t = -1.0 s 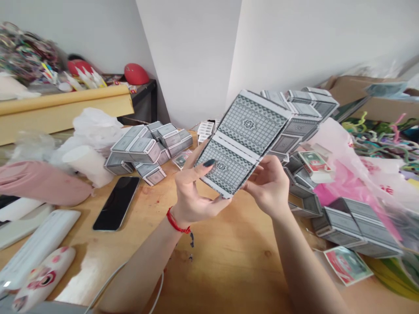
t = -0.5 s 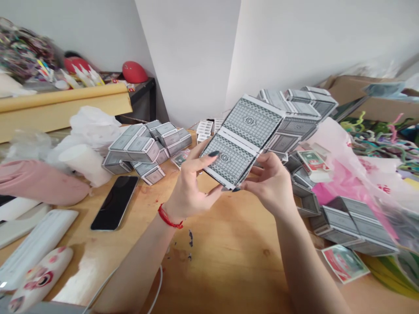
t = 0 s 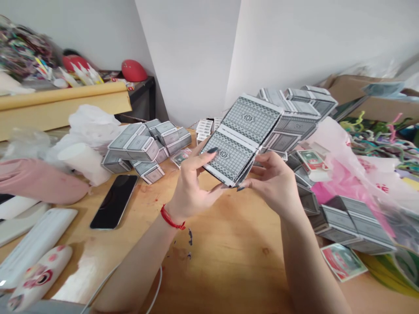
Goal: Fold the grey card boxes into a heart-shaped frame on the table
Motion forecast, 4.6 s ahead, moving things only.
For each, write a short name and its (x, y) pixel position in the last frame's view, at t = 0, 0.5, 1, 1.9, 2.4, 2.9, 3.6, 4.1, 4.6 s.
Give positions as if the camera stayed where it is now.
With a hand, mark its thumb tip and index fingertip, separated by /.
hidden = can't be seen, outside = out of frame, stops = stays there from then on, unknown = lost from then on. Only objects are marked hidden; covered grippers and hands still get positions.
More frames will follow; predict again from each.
grey playing-card box structure: (237, 141) (235, 139) (222, 148) (233, 173) (226, 196) (224, 195) (225, 196) (226, 195) (224, 183)
right hand: (242, 184)/(257, 166) (239, 182)/(249, 160) (242, 178)/(247, 150) (263, 159)/(256, 160) (241, 170)/(236, 170) (239, 171)/(235, 172) (241, 170)/(236, 172) (242, 170)/(235, 172) (245, 183)/(234, 175)

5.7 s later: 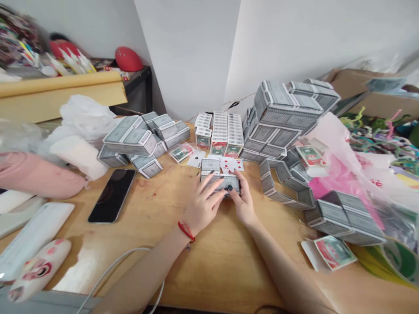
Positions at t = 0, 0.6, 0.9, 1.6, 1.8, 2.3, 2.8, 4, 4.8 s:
grey playing-card box structure: (219, 179) (219, 181) (216, 182) (233, 180) (230, 174) (229, 181) (229, 182) stops
left hand: (221, 197)/(227, 193) (215, 198)/(220, 183) (208, 198)/(215, 185) (216, 193)/(220, 175) (217, 187)/(217, 165) (219, 192)/(217, 168) (217, 192)/(217, 169) (217, 190)/(219, 172) (213, 186)/(219, 173)
right hand: (232, 189)/(236, 172) (236, 183)/(232, 176) (233, 184)/(231, 173) (248, 167)/(248, 161) (233, 172)/(237, 157) (231, 185)/(240, 162) (231, 186)/(238, 162) stops

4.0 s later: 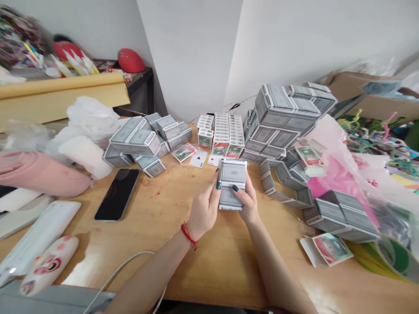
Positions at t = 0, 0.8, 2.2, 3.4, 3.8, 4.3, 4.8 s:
left hand: (220, 188)/(221, 171) (217, 185)/(221, 172) (230, 203)/(229, 186) (231, 208)/(237, 193) (228, 203)/(233, 190) (236, 211)/(237, 197) (227, 211)/(236, 208)
right hand: (235, 188)/(239, 165) (236, 187)/(238, 165) (237, 183)/(230, 180) stops

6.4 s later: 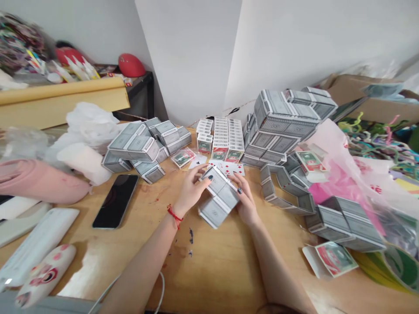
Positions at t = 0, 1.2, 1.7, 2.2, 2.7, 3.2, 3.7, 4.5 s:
grey playing-card box structure: (219, 195) (225, 198) (224, 200) (224, 197) (222, 198) (218, 198) (218, 197) (226, 192)
left hand: (212, 181)/(213, 168) (219, 188)/(215, 172) (219, 196)/(217, 177) (216, 191)/(210, 172) (206, 195)/(208, 197) (209, 195)/(208, 190) (207, 190)/(210, 192) (215, 177)/(218, 175)
right hand: (238, 190)/(234, 176) (237, 182)/(233, 186) (226, 201)/(242, 184) unknown

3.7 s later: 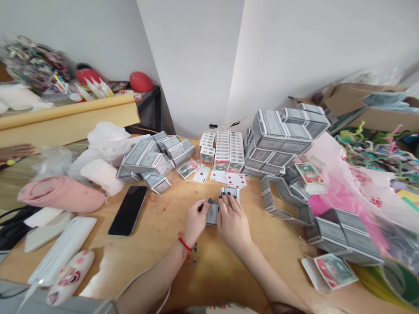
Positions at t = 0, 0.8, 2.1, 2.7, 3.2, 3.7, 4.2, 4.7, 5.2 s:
grey playing-card box structure: (220, 208) (228, 203) (225, 200) (225, 200) (226, 201) (226, 200) (227, 203) (222, 189) (227, 197)
left hand: (210, 202)/(212, 203) (217, 189)/(220, 187) (210, 185)/(213, 180) (214, 184)/(216, 182) (217, 187)/(217, 179) (215, 186)/(215, 178) (222, 196)/(216, 189) (227, 212)/(234, 196) (226, 198)/(215, 179)
right hand: (222, 212)/(218, 199) (229, 190)/(233, 181) (234, 190)/(231, 187) (231, 194)/(233, 197) (235, 190)/(233, 197) (230, 192)/(232, 198) (247, 194)/(241, 195) (236, 195)/(235, 182) (236, 207)/(236, 187)

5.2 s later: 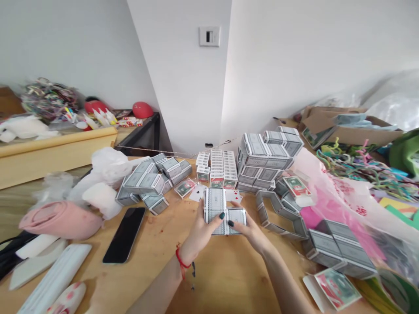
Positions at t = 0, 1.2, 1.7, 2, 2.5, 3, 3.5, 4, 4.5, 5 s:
grey playing-card box structure: (223, 214) (216, 236) (220, 230) (224, 229) (223, 219) (225, 192) (223, 195) (223, 197) (224, 196) (219, 215)
left hand: (221, 214)/(211, 197) (210, 234)/(208, 212) (219, 247)/(214, 211) (219, 244)/(218, 220) (217, 232)/(220, 217) (218, 201)/(219, 189) (216, 205)/(218, 193) (216, 207)/(218, 195) (218, 207)/(220, 195) (212, 205)/(210, 194)
right hand: (231, 222)/(231, 204) (227, 244)/(225, 222) (225, 244)/(223, 211) (227, 243)/(228, 217) (230, 233)/(228, 214) (230, 201)/(231, 188) (228, 207)/(229, 192) (227, 208)/(227, 194) (227, 208)/(228, 195) (230, 208)/(229, 197)

